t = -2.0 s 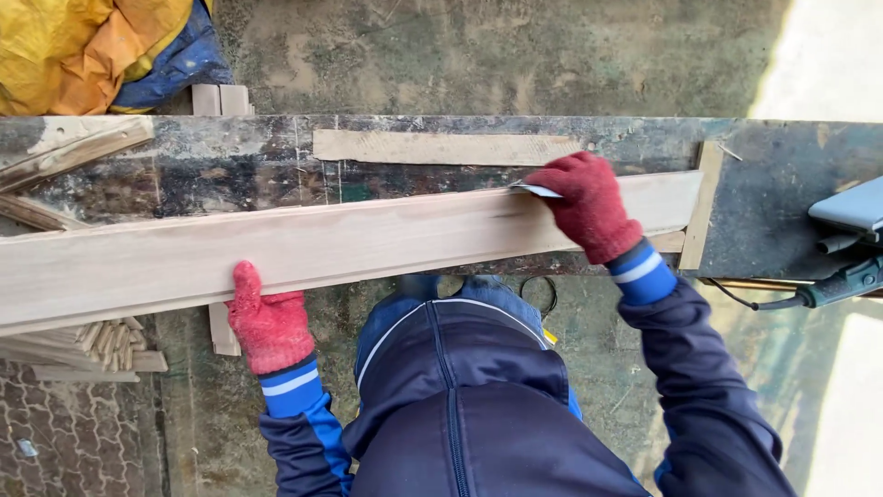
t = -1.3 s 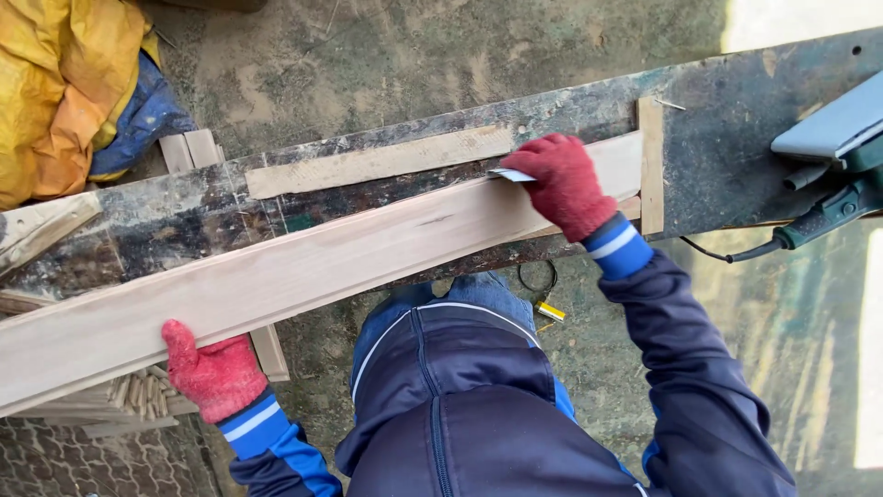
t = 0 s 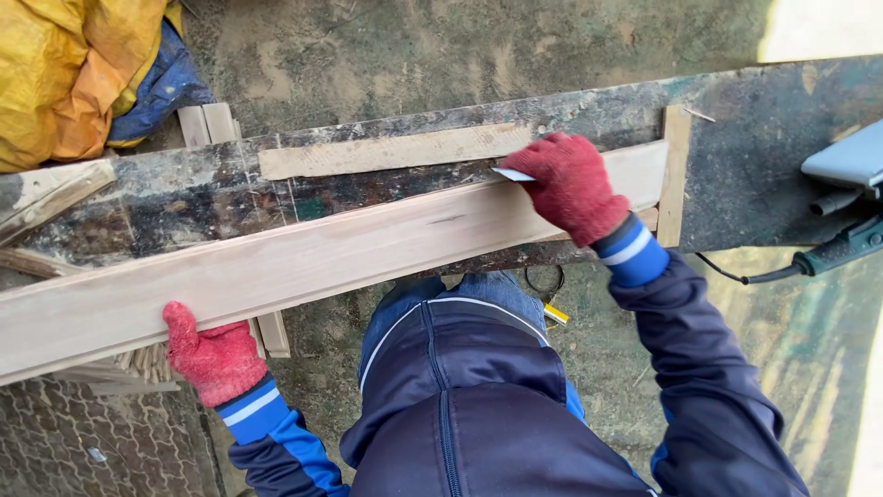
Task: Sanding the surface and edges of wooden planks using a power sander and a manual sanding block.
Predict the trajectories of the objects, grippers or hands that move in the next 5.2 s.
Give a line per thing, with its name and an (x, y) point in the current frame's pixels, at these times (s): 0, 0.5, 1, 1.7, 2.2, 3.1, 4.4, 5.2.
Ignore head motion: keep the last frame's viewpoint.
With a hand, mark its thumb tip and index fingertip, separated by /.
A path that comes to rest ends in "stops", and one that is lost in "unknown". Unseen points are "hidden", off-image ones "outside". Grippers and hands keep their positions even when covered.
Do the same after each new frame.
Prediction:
long pale wooden plank: (310, 260) (319, 258) (299, 263) (312, 264) (316, 264) (321, 261) (339, 255) (366, 237)
flat grey sanding block: (516, 174) (472, 205) (550, 160) (594, 165) (595, 180) (607, 163) (598, 186) (667, 161)
left hand: (177, 314)/(174, 293) (180, 303)/(182, 288) (163, 327)/(160, 308) (162, 327)/(154, 311) (169, 322)/(158, 304) (179, 322)/(166, 308) (220, 291)/(235, 297) (460, 210)/(444, 176)
right hand: (519, 174)/(498, 165) (486, 190)/(465, 187) (568, 163)/(540, 147) (608, 170)/(586, 153) (610, 180)/(587, 158) (632, 156)/(609, 136) (609, 191)/(596, 172) (658, 174)/(669, 175)

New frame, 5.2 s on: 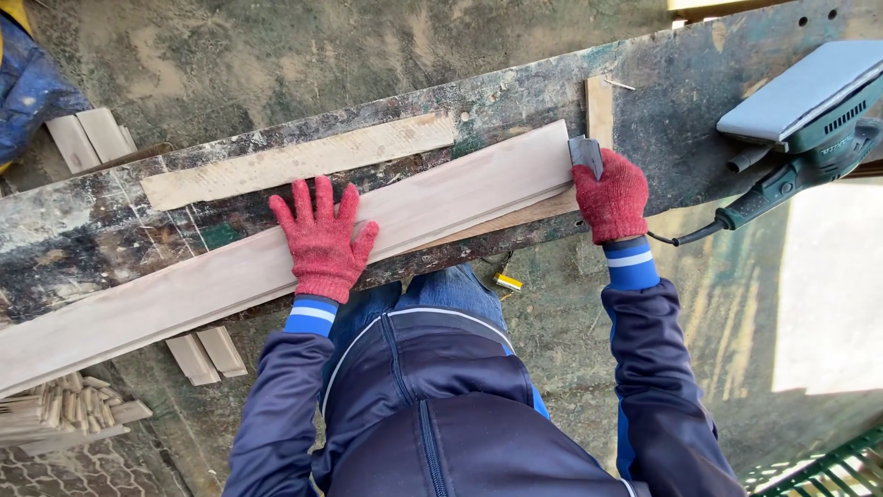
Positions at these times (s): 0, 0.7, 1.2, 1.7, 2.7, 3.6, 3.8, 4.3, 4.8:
long pale wooden plank: (269, 265) (246, 260) (203, 247) (162, 285) outside (58, 430) (83, 354) (122, 300) (110, 304)
flat grey sanding block: (586, 156) (576, 135) (476, 187) (295, 313) (204, 461) (157, 379) (149, 320) (158, 271) (210, 294)
left hand: (376, 223)/(353, 186) (371, 221)/(351, 176) (222, 231)/(139, 229) outside outside outside (178, 446)/(185, 441) (183, 389)/(190, 386) (211, 361)/(221, 360)
right hand: (578, 170)/(589, 170) (569, 146)/(576, 150) (468, 193)/(469, 183) (282, 310)/(284, 290) (199, 466)/(203, 446) (145, 381)/(170, 362) (138, 323)/(162, 309) (146, 271)/(161, 258) (200, 298)/(214, 285)

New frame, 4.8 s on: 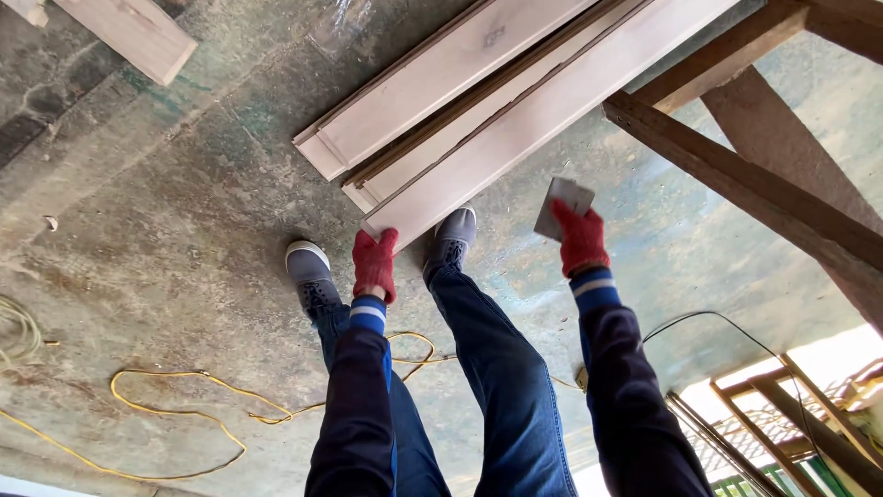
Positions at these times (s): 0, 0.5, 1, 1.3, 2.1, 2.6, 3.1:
long pale wooden plank: (559, 104) (608, 92) stops
flat grey sanding block: (564, 210) (550, 295) (572, 419) (543, 463) (725, 450) (882, 463) outside
left hand: (395, 229)/(380, 227) (322, 264)/(307, 258) (312, 278)/(293, 261) (398, 204)/(380, 179) outside outside outside
right hand: (551, 201)/(563, 199) (539, 285)/(545, 286) (570, 413)/(566, 403) (545, 452)/(540, 445) (732, 448)/(713, 442) (882, 456)/(875, 458) outside

